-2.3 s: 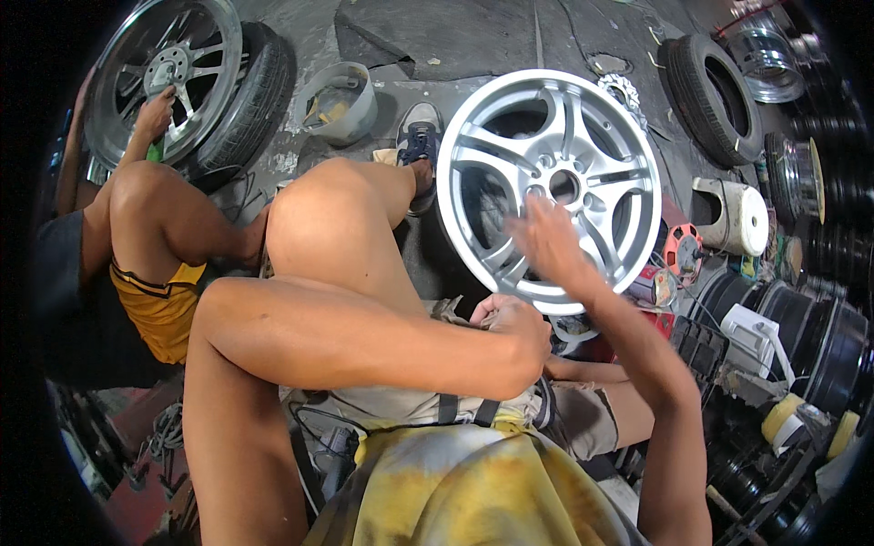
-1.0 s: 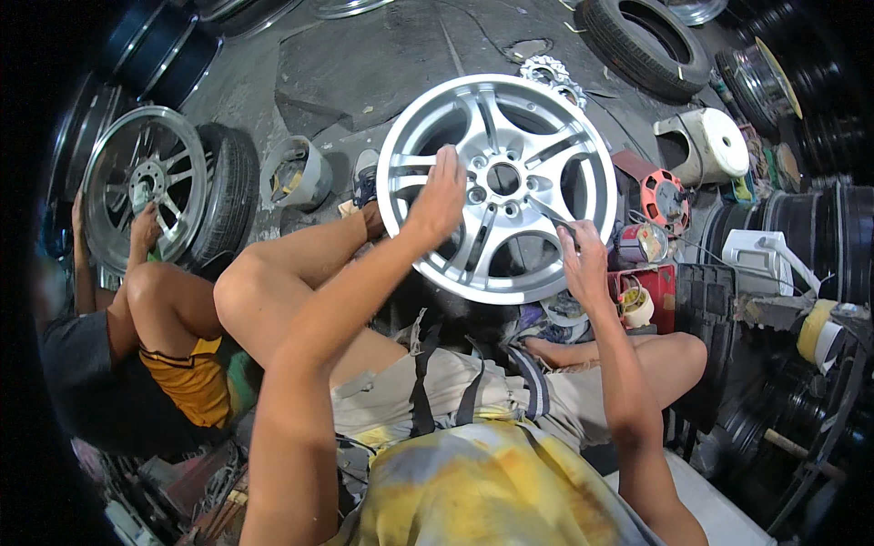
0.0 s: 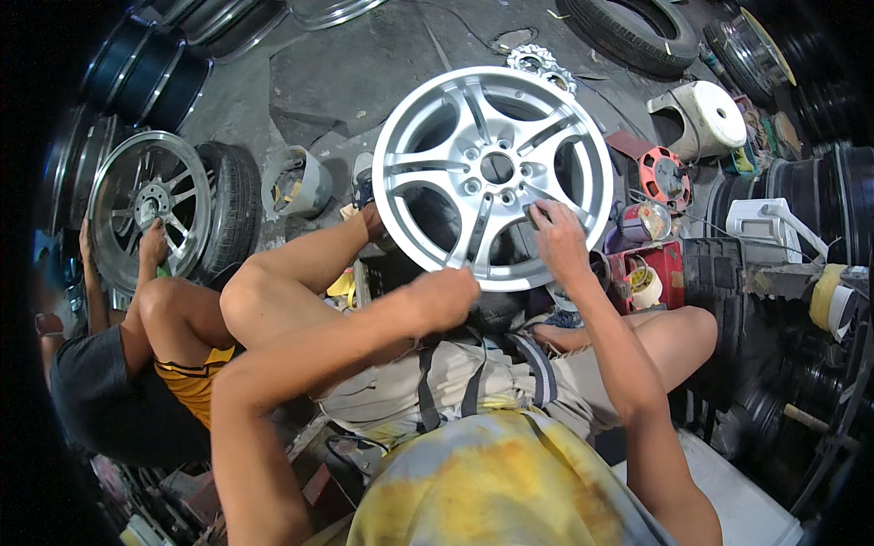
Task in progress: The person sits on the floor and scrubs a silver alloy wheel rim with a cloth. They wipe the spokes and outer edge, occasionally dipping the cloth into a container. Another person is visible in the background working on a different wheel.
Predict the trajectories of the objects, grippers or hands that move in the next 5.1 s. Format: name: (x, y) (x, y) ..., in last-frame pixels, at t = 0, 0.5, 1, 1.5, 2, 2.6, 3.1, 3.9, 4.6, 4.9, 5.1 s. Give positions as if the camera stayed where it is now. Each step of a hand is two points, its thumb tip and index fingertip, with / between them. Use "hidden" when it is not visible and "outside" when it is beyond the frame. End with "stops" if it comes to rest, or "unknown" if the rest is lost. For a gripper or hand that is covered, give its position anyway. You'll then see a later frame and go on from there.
small gray sandpaper piece: (535, 214) (512, 237) (459, 216) (408, 198) (420, 232) (406, 189) (445, 223) (511, 282) (474, 273) (471, 269) (453, 261)
left hand: (465, 298)/(466, 293) (424, 322)/(416, 311) (436, 367)/(435, 366) (395, 409)/(415, 358) (412, 395)/(417, 363) (423, 380)/(427, 369) (421, 350)/(423, 351) (352, 150)/(361, 151) (360, 153)/(369, 148) (355, 152)/(375, 150) (357, 149)/(373, 143)
right hand: (548, 228)/(546, 209) (519, 256)/(508, 237) (391, 220)/(388, 197) (408, 227)/(410, 212) (416, 231)/(422, 224) (407, 210)/(406, 196) (388, 220)/(385, 195) (506, 292)/(504, 282) (479, 278)/(475, 272) (481, 274)/(472, 268) (467, 267)/(460, 261)

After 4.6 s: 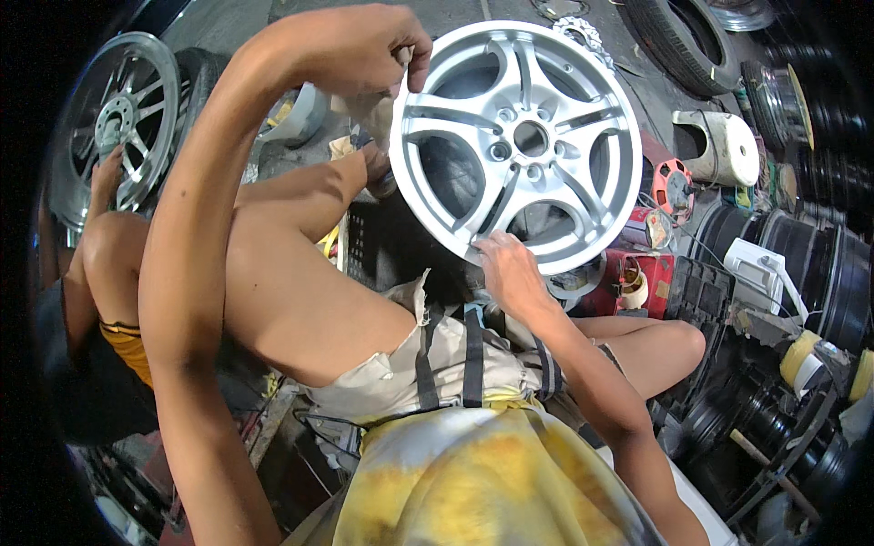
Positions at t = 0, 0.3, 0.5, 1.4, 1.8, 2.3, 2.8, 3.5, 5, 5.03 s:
beige cloth rag: (371, 104) (382, 109) (378, 97) (380, 116) (400, 101) (382, 82) (312, 52) (312, 54) (301, 92) (310, 81)
small gray sandpaper piece: (477, 246) (473, 240) (454, 228) (585, 252) hidden hidden hidden hidden (427, 212) (422, 198)
left hand: (396, 85)/(405, 82) (397, 83)/(417, 86) (405, 81)/(421, 77) (415, 116)/(405, 99) (416, 94)/(425, 92) (402, 75)/(404, 70) (331, 52)/(342, 51) (341, 44)/(352, 42) (353, 66)/(356, 58) (354, 64)/(358, 54)
right hand: (482, 252)/(476, 244) (484, 248)/(474, 239) (471, 237)/(462, 229) (567, 283)/(566, 261) (589, 273)/(586, 248) (601, 242)/(609, 220) (500, 58)/(507, 37) (601, 105)/(610, 87) (435, 217)/(428, 202) (434, 214)/(427, 200)

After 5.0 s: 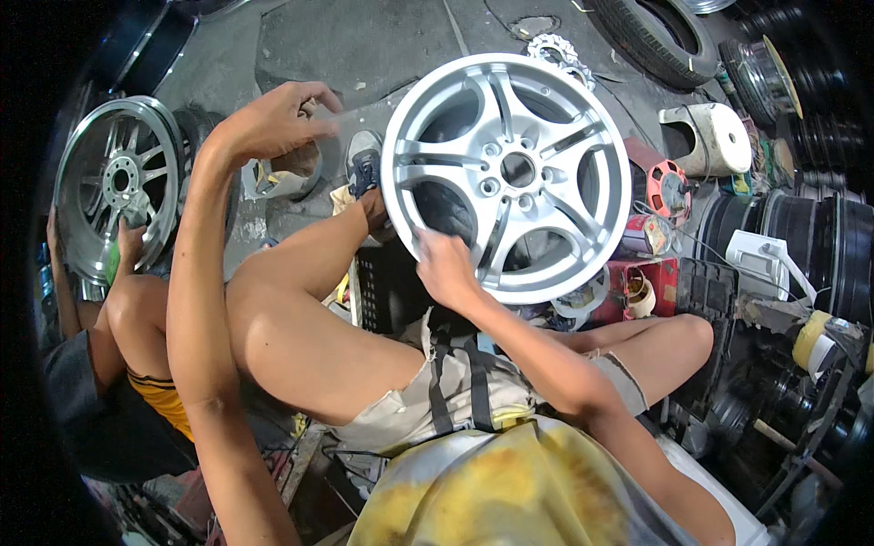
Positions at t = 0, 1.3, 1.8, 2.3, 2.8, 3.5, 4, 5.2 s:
silver five-spoke alloy wheel rim: (513, 173) (513, 173) (513, 173) (513, 173) (513, 173) (513, 173) (492, 166) (497, 146)
beige cloth rag: (295, 150) (325, 116) (393, 97) (611, 194) (545, 284) (510, 185) (353, 181) (349, 173)
small gray sandpaper piece: (418, 240) hidden hidden (679, 237) (670, 245) (656, 264) (638, 255) (603, 213)
left hand: (331, 130)/(334, 118) (315, 113)/(336, 93) (391, 110)/(393, 85) (603, 195)/(621, 195) (531, 278)/(553, 266) (463, 220)/(508, 205) (379, 161)/(369, 153) (379, 152)/(371, 153)
right hand: (431, 254)/(423, 241) (401, 160)/(394, 129) (591, 299)/(585, 281) (687, 257)/(684, 249) (674, 261)/(668, 257) (660, 273)/(655, 275) (639, 264)/(641, 271) (611, 206)/(605, 211)

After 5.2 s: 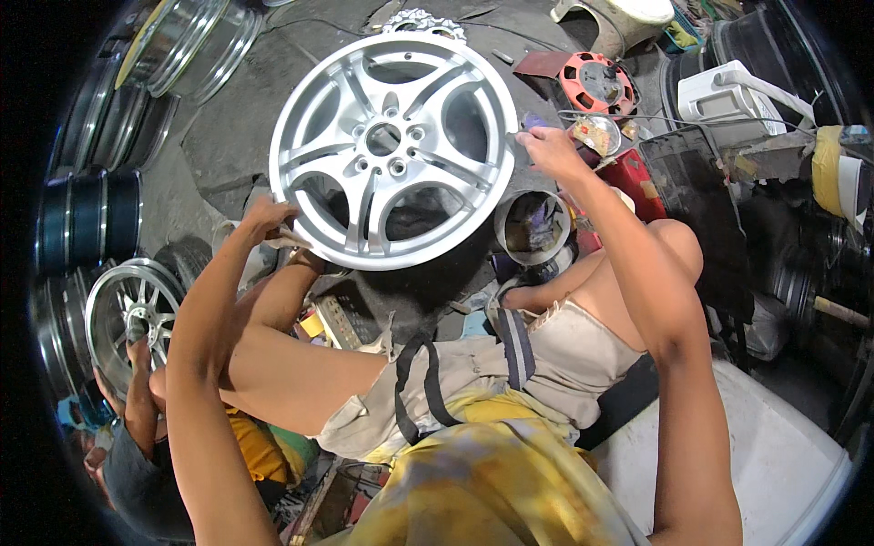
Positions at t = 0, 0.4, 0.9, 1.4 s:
beige cloth rag: (284, 238) (280, 236) (306, 173) (443, 222)
small gray sandpaper piece: (519, 145) (493, 152) (544, 190) (523, 214)
left hand: (297, 208)/(294, 212) (292, 208)/(287, 208) (313, 148)/(314, 142) (440, 225)/(452, 186)
right hand: (519, 133)/(523, 141) (495, 143)/(504, 154) (539, 189)/(555, 190) (515, 231)/(522, 222)

